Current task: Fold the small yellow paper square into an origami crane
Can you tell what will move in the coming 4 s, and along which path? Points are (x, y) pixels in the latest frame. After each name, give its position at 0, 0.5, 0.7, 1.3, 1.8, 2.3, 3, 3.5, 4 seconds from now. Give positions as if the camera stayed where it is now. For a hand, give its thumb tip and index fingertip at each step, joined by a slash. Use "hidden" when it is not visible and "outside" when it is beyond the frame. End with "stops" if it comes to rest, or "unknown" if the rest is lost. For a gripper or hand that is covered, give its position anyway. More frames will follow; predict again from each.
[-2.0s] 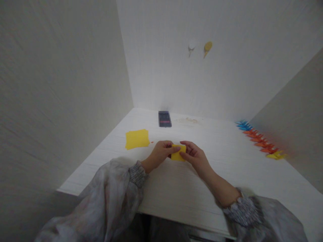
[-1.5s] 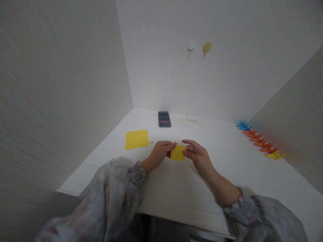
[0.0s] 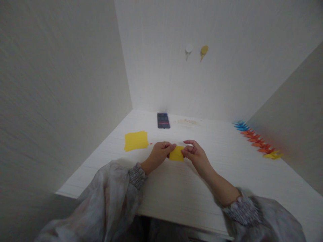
small folded yellow paper: (177, 154) (177, 151) (178, 151) (180, 154) (184, 155) (178, 151) (177, 151) (178, 151) (181, 152)
left hand: (176, 145)/(175, 152) (175, 143)/(174, 151) (176, 144)/(175, 151) (178, 150)/(178, 152) (178, 147)/(183, 154) (179, 150)/(180, 152) (178, 150)/(177, 152) (179, 150)/(180, 151) (181, 152)/(183, 154)
right hand: (182, 151)/(185, 143) (181, 149)/(182, 144) (180, 150)/(181, 153) (183, 151)/(182, 154) (185, 149)/(185, 153) (186, 151)/(185, 143) (182, 158)/(182, 155) (185, 152)/(184, 153) (186, 149)/(185, 151)

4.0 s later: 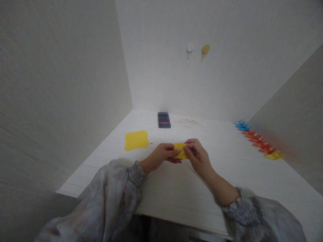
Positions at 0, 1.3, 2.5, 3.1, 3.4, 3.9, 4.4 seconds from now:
left hand: (181, 151)/(182, 153) (183, 157)/(184, 155) (183, 155)/(184, 156) (183, 157)/(182, 160) stops

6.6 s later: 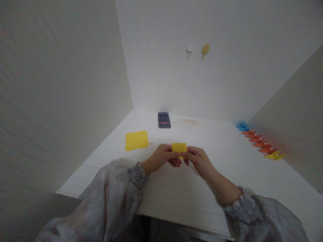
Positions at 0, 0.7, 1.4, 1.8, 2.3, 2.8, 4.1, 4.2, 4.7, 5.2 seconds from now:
small folded yellow paper: (179, 150) (179, 151) (183, 151) (184, 155) (186, 152) (188, 153) (176, 162) stops
left hand: (182, 154)/(183, 158) (182, 155)/(182, 158) (182, 157)/(186, 156) (182, 161)/(187, 162) (181, 155)/(182, 155) (181, 158)/(184, 148) (176, 159)/(176, 158) (177, 159)/(178, 157) (177, 160)/(177, 161) (177, 160)/(178, 162)
right hand: (182, 153)/(183, 156) (181, 152)/(182, 157) (185, 151)/(186, 156) (183, 153)/(183, 156) (188, 149)/(186, 154) (189, 149)/(188, 153) (181, 160)/(177, 161) (183, 164)/(177, 164) (184, 172)/(176, 170) (184, 174)/(174, 168)

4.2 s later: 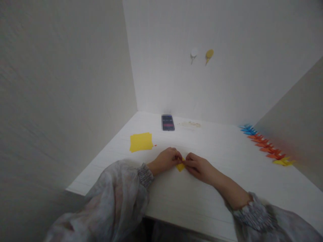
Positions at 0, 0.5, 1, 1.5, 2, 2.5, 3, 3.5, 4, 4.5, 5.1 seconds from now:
left hand: (181, 162)/(182, 160) (182, 163)/(182, 164) (181, 163)/(182, 165) (182, 163)/(182, 164) (181, 163)/(182, 164) (179, 163)/(180, 155) (180, 162)/(179, 157) (175, 159)/(178, 158) (176, 160)/(178, 163) (176, 164)/(178, 165) (179, 165)/(179, 165)
right hand: (187, 167)/(182, 167) (188, 175)/(181, 173) (189, 177)/(179, 171) (184, 180)/(177, 175) (185, 178)/(178, 173) (184, 160)/(180, 157) (183, 159)/(180, 154) (184, 159)/(180, 159) (184, 163)/(182, 164) stops

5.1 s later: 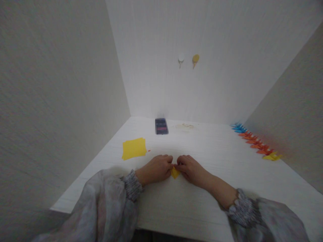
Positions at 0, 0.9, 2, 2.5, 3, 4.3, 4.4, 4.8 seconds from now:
small folded yellow paper: (175, 171) (175, 172) (175, 171) (175, 172) (174, 171) (176, 172) (175, 168) (175, 164)
left hand: (172, 169)/(172, 170) (170, 169)/(171, 170) (170, 168)/(170, 170) (169, 168)/(171, 170) (167, 168)/(166, 170) (175, 171)/(174, 164) (176, 171)/(173, 163) (177, 166)/(174, 161)
right hand: (178, 169)/(175, 170) (182, 169)/(176, 171) (184, 168)/(176, 168) (185, 169)/(174, 168) (184, 169)/(174, 168) (177, 164)/(176, 167) (179, 162)/(177, 164) (179, 159)/(180, 164)

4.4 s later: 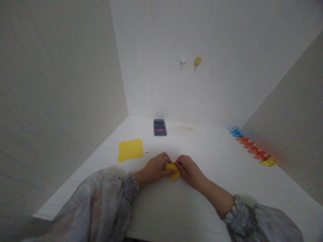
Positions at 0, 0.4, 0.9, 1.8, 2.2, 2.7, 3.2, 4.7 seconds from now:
left hand: (174, 173)/(172, 165) (176, 168)/(173, 163) (175, 167)/(172, 154) (175, 169)/(170, 163) (175, 167)/(173, 163) (172, 163)/(174, 162) (173, 174)/(177, 163) (174, 168)/(174, 161)
right hand: (177, 164)/(176, 167) (178, 161)/(178, 166) (179, 159)/(179, 161) (179, 170)/(180, 168) (180, 173)/(179, 171) (179, 173)/(178, 172) (181, 172)/(180, 173) (180, 171)/(177, 172)

